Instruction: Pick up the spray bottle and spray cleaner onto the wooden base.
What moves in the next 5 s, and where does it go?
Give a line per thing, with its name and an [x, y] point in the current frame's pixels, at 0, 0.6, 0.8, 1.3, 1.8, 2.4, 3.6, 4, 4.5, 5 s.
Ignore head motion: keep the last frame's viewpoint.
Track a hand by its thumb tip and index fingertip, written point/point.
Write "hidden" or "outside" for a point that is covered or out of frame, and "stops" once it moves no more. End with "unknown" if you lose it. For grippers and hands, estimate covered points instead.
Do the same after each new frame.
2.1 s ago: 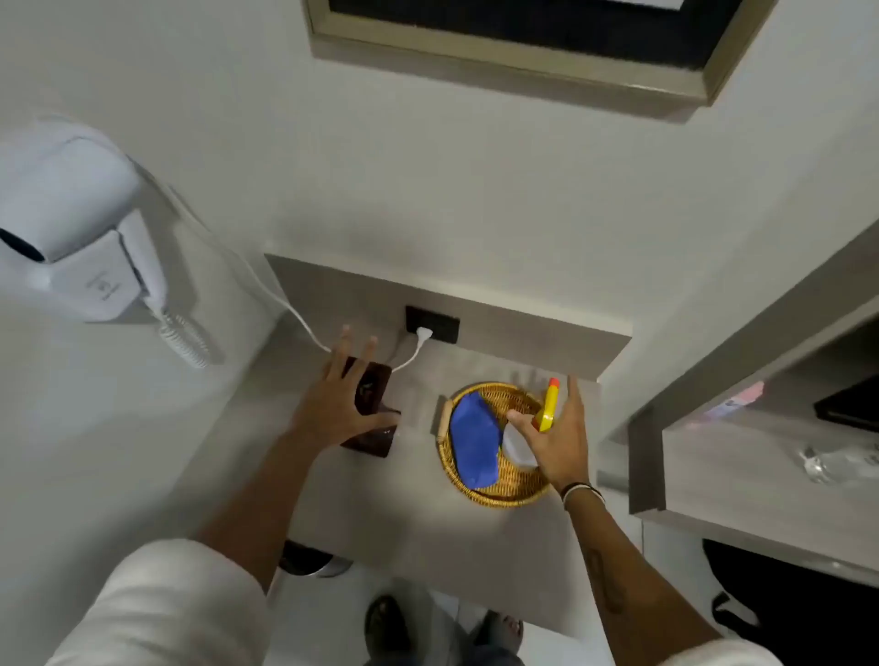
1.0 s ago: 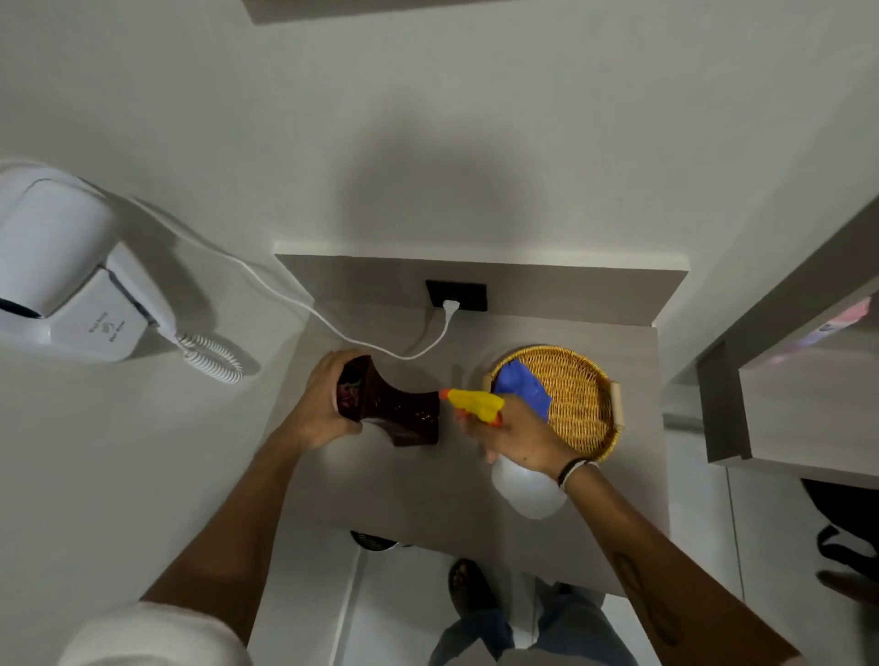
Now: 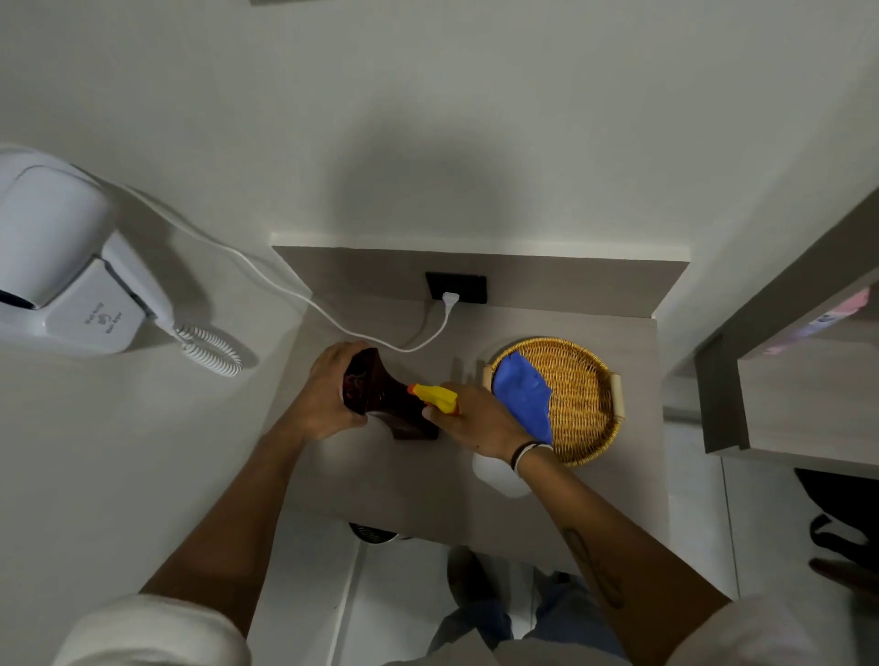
white spray bottle with yellow trigger head: [483, 442] [505, 445] [514, 446] [510, 451] [485, 451] [506, 457] [518, 458] [482, 451] [477, 454] [500, 466]
dark red-brown wooden base: [390, 395] [406, 387] [401, 388] [400, 402] [386, 407] [398, 406] [408, 402] [391, 399] [393, 398] [403, 396]
left hand: [366, 425]/[368, 355] [418, 398]/[382, 328] [419, 412]/[393, 331] [376, 428]/[371, 356] [365, 441]/[349, 363] [382, 438]/[365, 363] [384, 434]/[383, 356] [364, 436]/[363, 356] [366, 431]/[366, 355] [396, 418]/[371, 338]
right hand: [425, 406]/[416, 383] [454, 402]/[446, 391] [463, 402]/[456, 380] [458, 410]/[448, 387] [432, 415]/[418, 391] [454, 416]/[460, 410] [469, 415]/[462, 406] [428, 415]/[416, 389] [427, 412]/[426, 402] [451, 424]/[455, 415]

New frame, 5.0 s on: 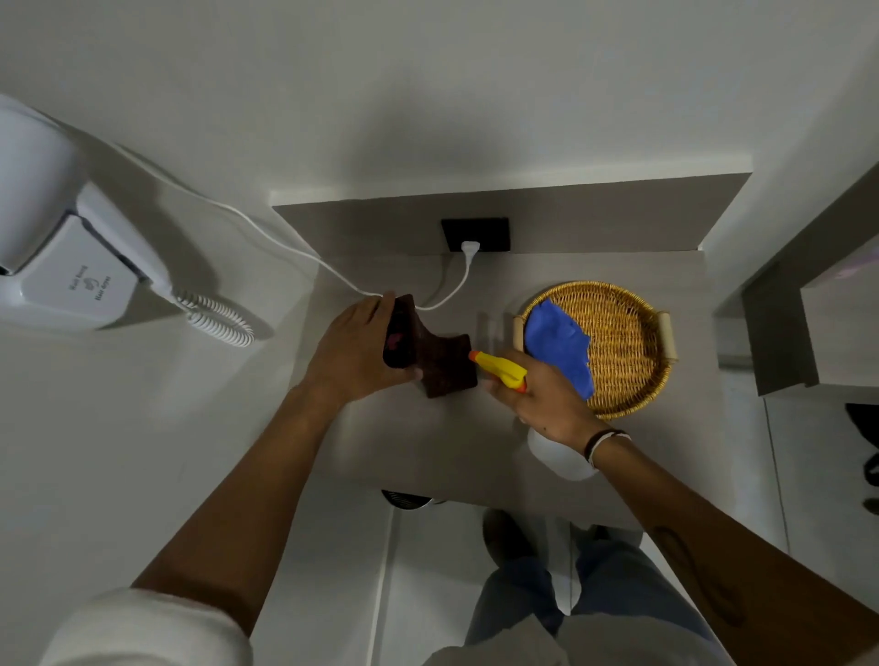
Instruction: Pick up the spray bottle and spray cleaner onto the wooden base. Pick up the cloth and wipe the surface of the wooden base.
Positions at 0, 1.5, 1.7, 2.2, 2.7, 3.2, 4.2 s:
white spray bottle with yellow trigger head: [541, 420] [515, 420] [530, 425] [618, 326] [628, 313] stops
dark red-brown wooden base: [430, 352] [412, 368] [418, 367] [427, 367] [438, 368] [454, 374] [414, 372]
blue cloth: [559, 346] [559, 346] [559, 346] [559, 346] [559, 346] [539, 329] [553, 324]
left hand: [423, 376]/[388, 292] [392, 396]/[384, 319] [397, 397]/[389, 315] [408, 394]/[404, 311] [421, 397]/[419, 315] [450, 405]/[444, 325] [390, 395]/[376, 323]
right hand: [485, 379]/[488, 369] [452, 378]/[437, 355] [468, 385]/[459, 382] [612, 297]/[635, 260] [617, 310]/[667, 271] [534, 347]/[543, 308] [555, 350]/[564, 309]

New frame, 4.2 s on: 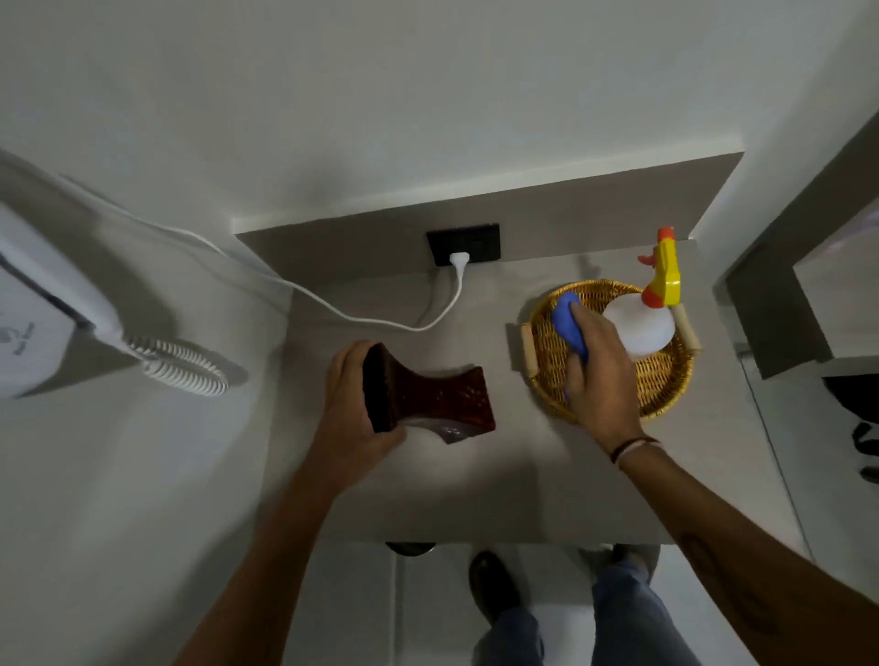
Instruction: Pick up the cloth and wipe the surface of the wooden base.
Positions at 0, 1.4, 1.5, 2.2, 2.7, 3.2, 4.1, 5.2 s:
dark red-brown wooden base: [427, 398] [407, 401] [390, 404] [405, 401] [413, 415] [401, 399] [391, 401] [406, 392]
blue cloth: [570, 327] [390, 402] [442, 390] [468, 395] [477, 382] [468, 387] [452, 389] [467, 392]
left hand: [404, 429]/[376, 348] [391, 433]/[362, 363] [385, 441]/[356, 364] [415, 430]/[361, 347] [394, 437]/[385, 373] [386, 434]/[356, 352] [382, 439]/[346, 356] [412, 422]/[354, 349]
right hand: [577, 355]/[582, 309] [403, 423]/[390, 382] [451, 424]/[439, 385] [474, 410]/[464, 370] [485, 393]/[480, 357] [477, 398]/[475, 357] [463, 424]/[454, 382] [476, 430]/[472, 381]

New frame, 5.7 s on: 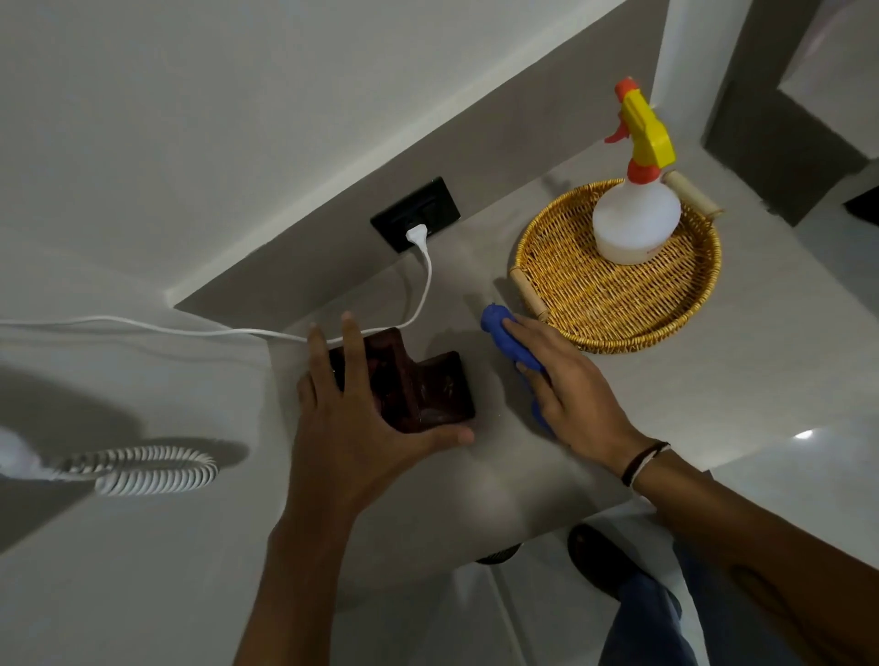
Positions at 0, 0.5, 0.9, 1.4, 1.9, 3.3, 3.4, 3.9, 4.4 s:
dark red-brown wooden base: [405, 386] [412, 395] [389, 408] [385, 402] [392, 397] [399, 403] [405, 404] [389, 401] [389, 402]
blue cloth: [514, 349] [487, 354] [404, 381] [446, 380] [443, 374] [425, 374] [400, 381] [386, 391] [433, 377]
left hand: [470, 434]/[349, 313] [442, 449]/[364, 355] [392, 454]/[339, 372] [390, 452]/[332, 369] [403, 436]/[349, 352] [410, 430]/[374, 359] [410, 428]/[376, 363] [392, 443]/[351, 376] [392, 445]/[339, 361]
right hand: [531, 370]/[511, 320] [507, 386]/[484, 333] [438, 416]/[409, 364] [462, 419]/[443, 367] [451, 409]/[435, 357] [445, 399]/[424, 340] [421, 421]/[396, 355] [405, 439]/[382, 373] [456, 428]/[430, 368]

